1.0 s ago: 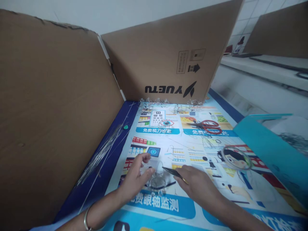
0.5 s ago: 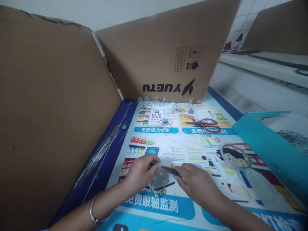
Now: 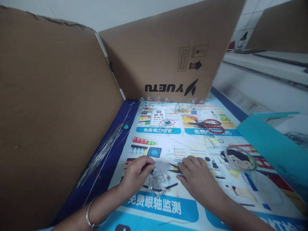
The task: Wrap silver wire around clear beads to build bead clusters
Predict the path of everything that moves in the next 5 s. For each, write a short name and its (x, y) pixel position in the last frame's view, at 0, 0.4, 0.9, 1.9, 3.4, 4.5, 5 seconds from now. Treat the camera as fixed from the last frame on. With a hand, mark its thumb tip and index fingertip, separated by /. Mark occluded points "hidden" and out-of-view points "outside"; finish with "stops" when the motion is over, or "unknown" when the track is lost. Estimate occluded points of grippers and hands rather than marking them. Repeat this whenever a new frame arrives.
yellow-handled pliers: (182, 170) (186, 171) (186, 171) (186, 171) (186, 171) (185, 172) (176, 177)
left hand: (152, 165)/(154, 167) (148, 166)/(149, 168) (149, 168)/(150, 170) (152, 174)/(156, 179) (155, 175)/(157, 180) (151, 172)/(153, 175) (150, 172)/(153, 175)
right hand: (179, 174)/(178, 168) (160, 182)/(156, 176) (161, 179)/(159, 179) (166, 181)/(164, 183) (165, 182)/(164, 184) (188, 175)/(185, 173) (180, 179)/(173, 173)

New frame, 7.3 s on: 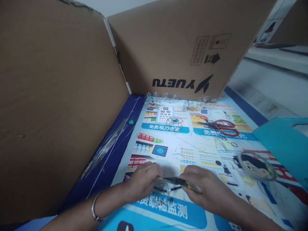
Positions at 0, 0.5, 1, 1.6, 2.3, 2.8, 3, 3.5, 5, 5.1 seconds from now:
right hand: (186, 185)/(179, 182) (186, 186)/(178, 182) (186, 186)/(179, 185) (186, 186)/(181, 188) (187, 186)/(181, 186) (187, 189)/(179, 185) (186, 190)/(179, 187) (184, 188)/(182, 191) (184, 190)/(182, 195) (184, 190)/(182, 194)

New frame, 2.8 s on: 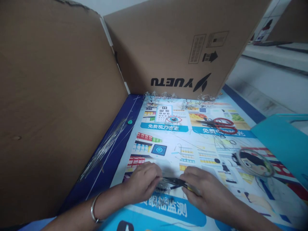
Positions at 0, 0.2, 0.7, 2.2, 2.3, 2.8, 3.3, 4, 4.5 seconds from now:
yellow-handled pliers: (183, 184) (182, 184) (181, 185) (179, 186) (179, 186) (180, 185) (202, 188) stops
clear bead and wire cluster: (163, 189) (163, 189) (164, 189) (165, 189) (165, 189) (165, 190) (161, 185) (160, 179) (159, 182)
left hand: (159, 177)/(161, 181) (159, 177)/(162, 180) (158, 177)/(160, 181) (158, 178)/(161, 183) (158, 177)/(161, 183) (159, 177)/(161, 181) (157, 170)/(158, 174) (154, 163)/(156, 168) (155, 166)/(156, 171)
right hand: (186, 187)/(178, 184) (186, 188)/(179, 186) (184, 186)/(181, 189) (183, 188)/(182, 193) (183, 188)/(181, 192) (182, 186)/(181, 191) (203, 192)/(196, 183) (188, 153)/(186, 153) (187, 158)/(188, 160)

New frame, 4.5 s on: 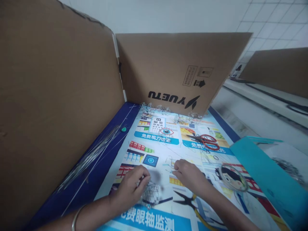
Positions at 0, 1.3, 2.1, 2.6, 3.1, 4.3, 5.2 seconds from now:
right hand: (177, 170)/(177, 173) (172, 172)/(171, 172) (175, 174)/(175, 176) (175, 173)/(175, 176) unknown

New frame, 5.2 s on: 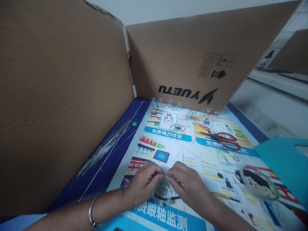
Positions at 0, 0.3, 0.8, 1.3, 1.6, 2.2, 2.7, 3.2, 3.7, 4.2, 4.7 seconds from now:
right hand: (169, 176)/(168, 182) (169, 177)/(167, 183) (167, 178)/(164, 179) (168, 175)/(166, 180) (171, 177)/(166, 178) (171, 183)/(163, 180) (169, 184)/(162, 181) (166, 184)/(162, 184) (167, 180)/(165, 179) (168, 173)/(169, 181) (201, 210)/(196, 182)

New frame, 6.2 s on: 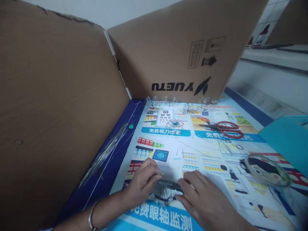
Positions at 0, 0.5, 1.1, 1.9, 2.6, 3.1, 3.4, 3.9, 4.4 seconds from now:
yellow-handled pliers: (179, 187) (179, 186) (185, 188) (188, 187) (186, 183) (186, 183) (180, 183) (183, 180) hidden
clear bead and wire cluster: (163, 192) (161, 191) (165, 192) (167, 190) (167, 187) (166, 186) (165, 186) (159, 183) (159, 182)
left hand: (160, 175)/(160, 181) (159, 174)/(160, 179) (156, 182)/(162, 184) (155, 183)/(160, 185) (156, 175)/(161, 178) (154, 173)/(161, 176) (154, 171)/(159, 176) (154, 166)/(157, 173) (157, 164)/(159, 170)
right hand: (178, 193)/(179, 186) (182, 191)/(180, 185) (183, 191)/(181, 184) (185, 188)/(180, 181) (184, 184)/(179, 176) (185, 183)/(180, 175) (184, 185)/(180, 176) (191, 185)/(186, 174) (165, 168)/(161, 161)

